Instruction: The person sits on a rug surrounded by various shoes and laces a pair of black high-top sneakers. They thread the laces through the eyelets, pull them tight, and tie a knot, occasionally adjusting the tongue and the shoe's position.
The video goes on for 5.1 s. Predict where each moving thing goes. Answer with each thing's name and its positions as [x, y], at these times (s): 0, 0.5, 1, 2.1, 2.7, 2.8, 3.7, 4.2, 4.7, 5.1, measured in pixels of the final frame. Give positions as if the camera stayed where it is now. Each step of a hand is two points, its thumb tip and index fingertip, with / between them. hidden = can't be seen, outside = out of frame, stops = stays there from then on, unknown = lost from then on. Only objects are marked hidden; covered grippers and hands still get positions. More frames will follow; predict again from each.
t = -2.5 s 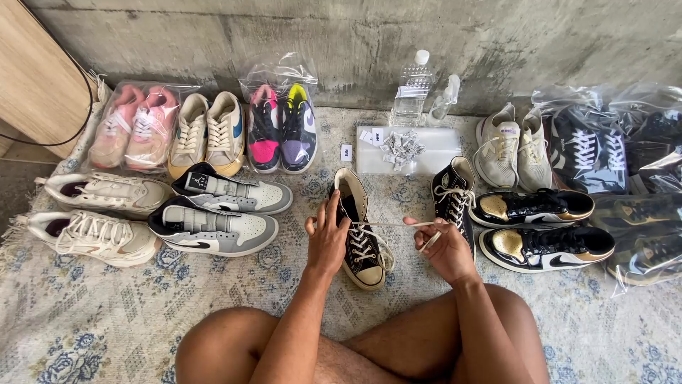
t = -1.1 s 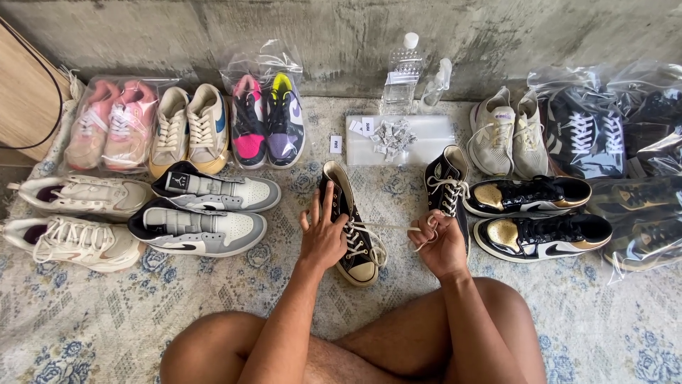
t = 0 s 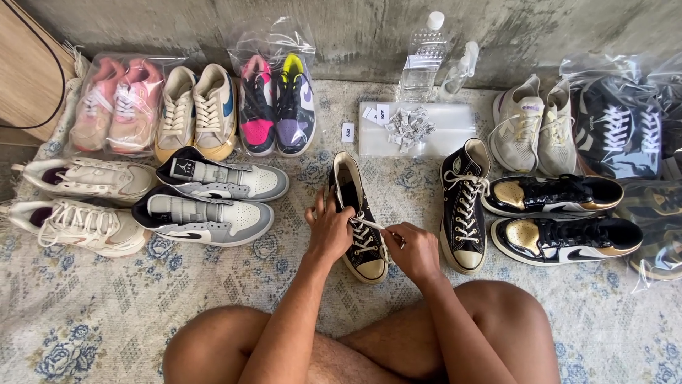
white shoelace: [369, 229] [368, 228] [366, 227] [357, 236] [357, 238] [358, 240] [363, 246] [368, 248] [363, 246] [363, 251]
left hand: [347, 225]/[351, 218] [343, 226]/[351, 218] [349, 221]/[349, 206] [343, 230]/[346, 243] [343, 233]/[347, 244] [345, 232]/[348, 243] [358, 295]/[351, 297] [367, 303]/[357, 304] [358, 305]/[353, 301] [348, 253]/[336, 268]
right hand: [385, 231]/[386, 235] [387, 223]/[387, 227] [364, 257]/[360, 259] [363, 232]/[364, 235] [366, 237]/[369, 242] [373, 236]/[375, 243] [369, 291]/[381, 293] [379, 296]/[382, 302] [375, 299]/[384, 296] [390, 279]/[388, 279]

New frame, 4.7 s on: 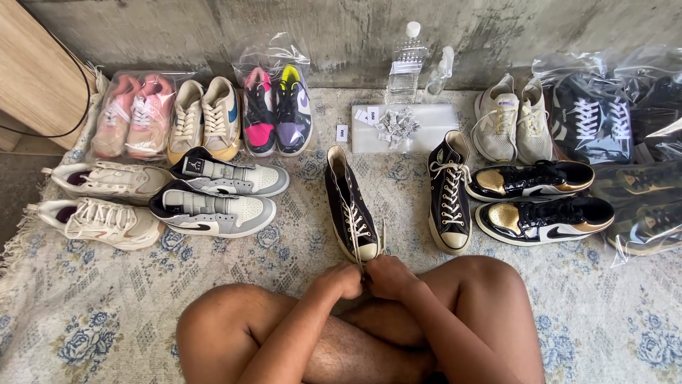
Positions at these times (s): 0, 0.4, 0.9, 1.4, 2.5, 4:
white shoelace: [357, 236] [354, 236] [359, 234] [361, 229] [355, 216] [359, 220]
left hand: [354, 291]/[350, 289] [342, 240]/[331, 254] [361, 220]/[349, 221] [353, 218]/[348, 223] [358, 231]/[355, 232] [342, 233]/[342, 231]
right hand: [368, 281]/[377, 280] [378, 258]/[378, 259] [370, 250]/[376, 254] [368, 249]/[376, 256] [358, 222]/[362, 215] [362, 231]/[360, 238]

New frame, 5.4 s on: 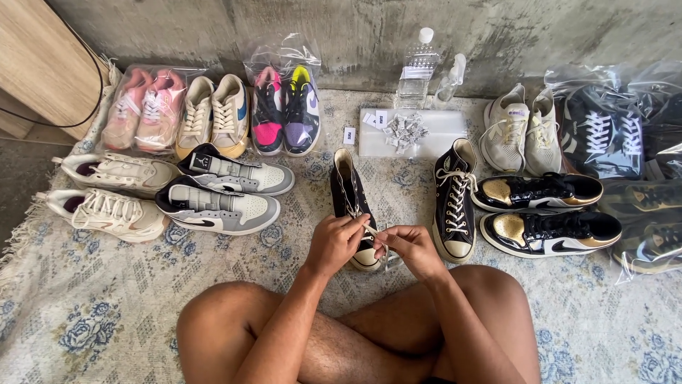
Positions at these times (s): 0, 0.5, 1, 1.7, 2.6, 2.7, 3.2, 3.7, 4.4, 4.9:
white shoelace: [368, 228] [352, 220] [337, 218] [341, 221] [348, 224] [349, 223] [349, 224] [348, 224] [348, 225] [337, 225]
left hand: [360, 227]/[367, 219] [330, 202]/[331, 197] [302, 198]/[307, 199] [305, 199]/[309, 200] [299, 209]/[302, 207] [298, 209]/[301, 207] [295, 207]/[298, 206] [292, 205]/[296, 204] [292, 203]/[295, 203] [305, 187]/[307, 190]
right hand: [382, 235]/[377, 241] [378, 239]/[375, 248] [379, 241]/[377, 249] [388, 247]/[385, 255] [416, 242]/[411, 251] [418, 241]/[415, 252] [421, 248]/[416, 257] [424, 247]/[421, 257] [422, 243]/[416, 248] [406, 260]/[407, 257]

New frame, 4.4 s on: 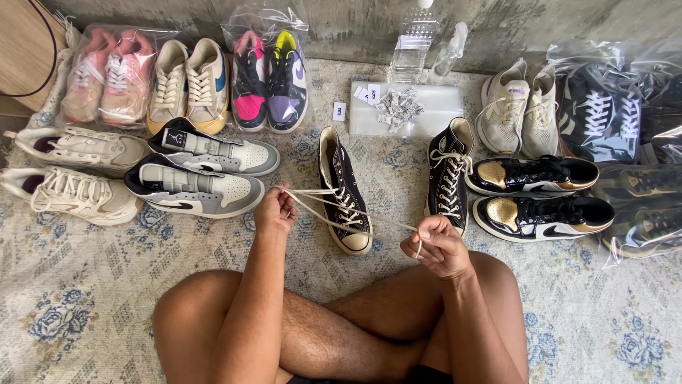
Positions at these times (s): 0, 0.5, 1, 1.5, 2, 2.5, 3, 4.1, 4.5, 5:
white shoelace: [342, 211] [330, 211] [358, 210] [360, 209] [358, 207] [357, 205] [355, 205] [358, 199] [357, 203] [361, 213]
left hand: [281, 186]/[284, 186] [295, 170]/[298, 173] [375, 231]/[382, 225] [389, 258]/[381, 272] [351, 198]/[347, 207] [355, 200]/[353, 207] [342, 208]/[346, 217] [363, 199]/[346, 197] [364, 200]/[347, 204] [359, 219]/[347, 211]
right hand: [421, 232]/[415, 238] [401, 247]/[403, 244] [385, 199]/[374, 211] [369, 207]/[363, 208] [366, 209]/[361, 209] [361, 216]/[357, 218] [361, 214]/[357, 218] [364, 203]/[362, 207] [365, 209]/[362, 211] [372, 229]/[371, 238]

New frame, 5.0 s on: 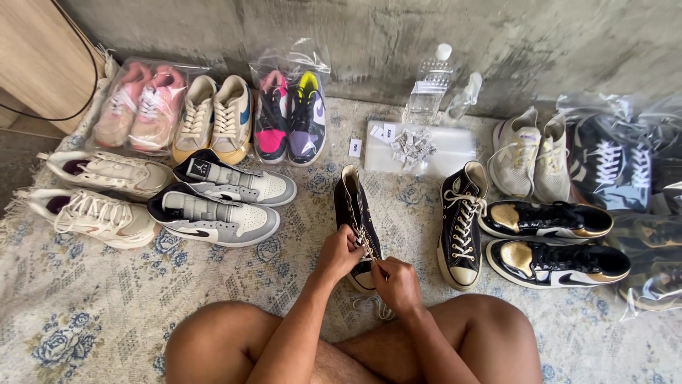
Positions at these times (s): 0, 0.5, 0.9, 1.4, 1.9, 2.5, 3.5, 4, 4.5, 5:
white shoelace: [365, 246] [364, 248] [364, 247] [367, 248] [368, 251] [368, 253] [377, 254] [374, 240] [369, 231] [357, 263]
left hand: [363, 252]/[352, 244] [365, 243]/[357, 255] [359, 250]/[356, 259] [353, 237]/[355, 242] [367, 245]/[359, 253] [356, 260]/[366, 233] [362, 299]/[375, 253] [367, 303]/[375, 256] [369, 306]/[374, 263] [389, 306]/[386, 292]
right hand: [376, 263]/[374, 273] [372, 282]/[374, 292] [371, 284]/[374, 294] [374, 285]/[384, 297] [373, 289]/[382, 301] [382, 285]/[393, 303] [392, 247]/[390, 258] [380, 201]/[372, 217] [359, 162]/[353, 184] [314, 234]/[315, 246]

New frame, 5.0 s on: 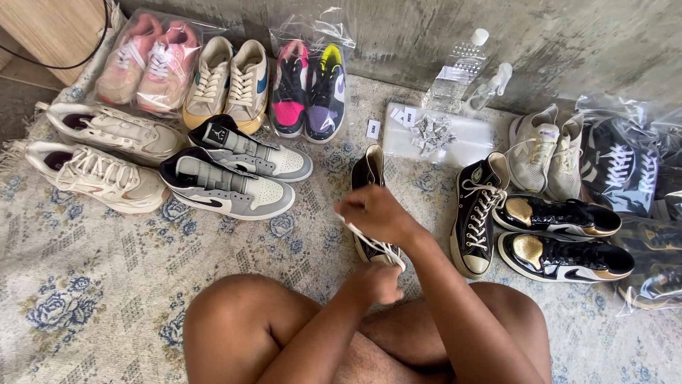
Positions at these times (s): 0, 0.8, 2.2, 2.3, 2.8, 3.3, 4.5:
black high-top sneaker: [374, 207] [372, 213] [366, 212] [366, 212] [366, 212] [366, 212] [362, 217]
white shoelace: [376, 245] [377, 228] [374, 225] [375, 221] [359, 217] [369, 227] [381, 227]
left hand: [400, 290]/[395, 276] [378, 225]/[368, 231] [305, 196]/[309, 199] [298, 191]/[306, 193] [301, 181]/[310, 195] [358, 210]/[356, 222] [360, 219]/[365, 204]
right hand: [346, 211]/[344, 224] [381, 231]/[382, 230] [448, 233]/[444, 245] [465, 228]/[460, 245] [404, 248]/[407, 265] [387, 243]/[394, 236] [386, 223]/[384, 219]

